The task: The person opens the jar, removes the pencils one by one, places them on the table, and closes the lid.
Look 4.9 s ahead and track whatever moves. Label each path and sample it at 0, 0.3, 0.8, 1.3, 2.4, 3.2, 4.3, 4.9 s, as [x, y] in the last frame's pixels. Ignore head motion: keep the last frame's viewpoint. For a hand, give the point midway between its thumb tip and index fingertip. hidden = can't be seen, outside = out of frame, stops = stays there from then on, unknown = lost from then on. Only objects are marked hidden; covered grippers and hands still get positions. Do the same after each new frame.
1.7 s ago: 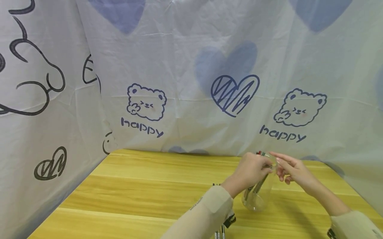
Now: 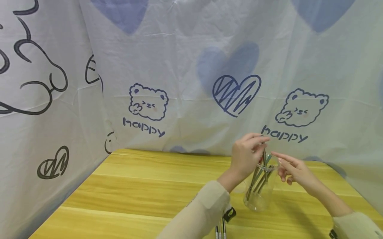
blue and black striped pencil: [265, 164] [268, 156] [258, 142] [246, 134] [235, 153] [232, 163] [215, 195] [212, 204]
left hand: [263, 140] [261, 136] [250, 125] [234, 117] [222, 130] [215, 143] [210, 166] [209, 177]

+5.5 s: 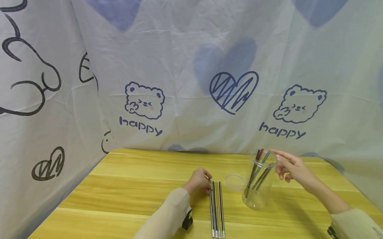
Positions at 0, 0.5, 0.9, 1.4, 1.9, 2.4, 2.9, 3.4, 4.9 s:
blue and black striped pencil: [211, 207] [212, 208] [213, 209] [214, 232] stops
left hand: [209, 180] [211, 182] [211, 182] [217, 173] [229, 162] [245, 153] [263, 158] [269, 163] [268, 166]

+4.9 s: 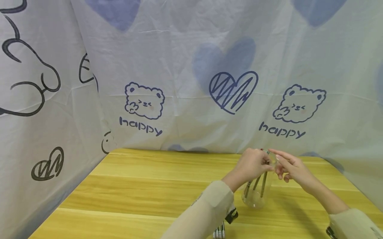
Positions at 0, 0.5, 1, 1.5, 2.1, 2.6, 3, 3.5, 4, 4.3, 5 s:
black and yellow striped pencil: [264, 180] [266, 175] [267, 168] [266, 163] [262, 156] [253, 146] [245, 139] [235, 138] [228, 156] [224, 161] [218, 170]
left hand: [267, 165] [267, 156] [265, 148] [261, 139] [253, 132] [244, 124] [233, 117] [218, 115] [220, 126] [218, 130] [212, 140]

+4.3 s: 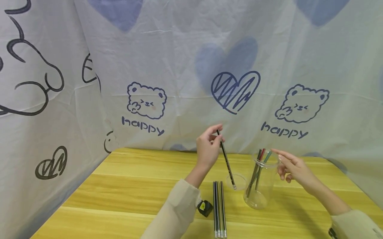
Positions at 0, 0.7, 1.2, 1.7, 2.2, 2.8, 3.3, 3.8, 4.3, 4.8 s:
black and yellow striped pencil: [226, 160] [221, 169] [217, 178] [214, 185] [210, 195] [210, 202] [210, 206] [210, 207] stops
left hand: [219, 129] [214, 139] [212, 147] [209, 153] [208, 163] [207, 173] [208, 177] [209, 180] stops

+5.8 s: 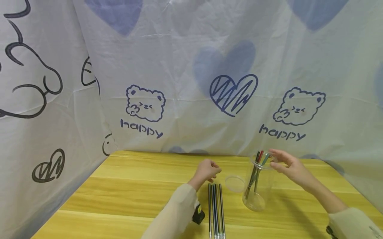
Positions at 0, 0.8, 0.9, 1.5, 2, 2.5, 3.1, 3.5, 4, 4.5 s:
dark striped pencil: hidden hidden hidden [257, 177] [262, 177] [265, 174] [263, 166] [262, 159] [260, 154] [249, 137]
left hand: [218, 166] [247, 156] [251, 158] [261, 167] [262, 166] [263, 161] [263, 147] [257, 139] [253, 131] [237, 116]

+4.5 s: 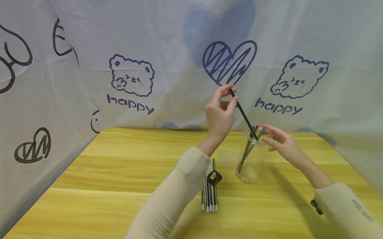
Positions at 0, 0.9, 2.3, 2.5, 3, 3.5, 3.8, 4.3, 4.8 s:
dark striped pencil: [244, 116] [210, 128] [198, 172] [198, 176] [199, 181] [200, 183] stops
left hand: [233, 93] [199, 99] [198, 144] [199, 149] [199, 155] [200, 159] [200, 160] [202, 152] [217, 140]

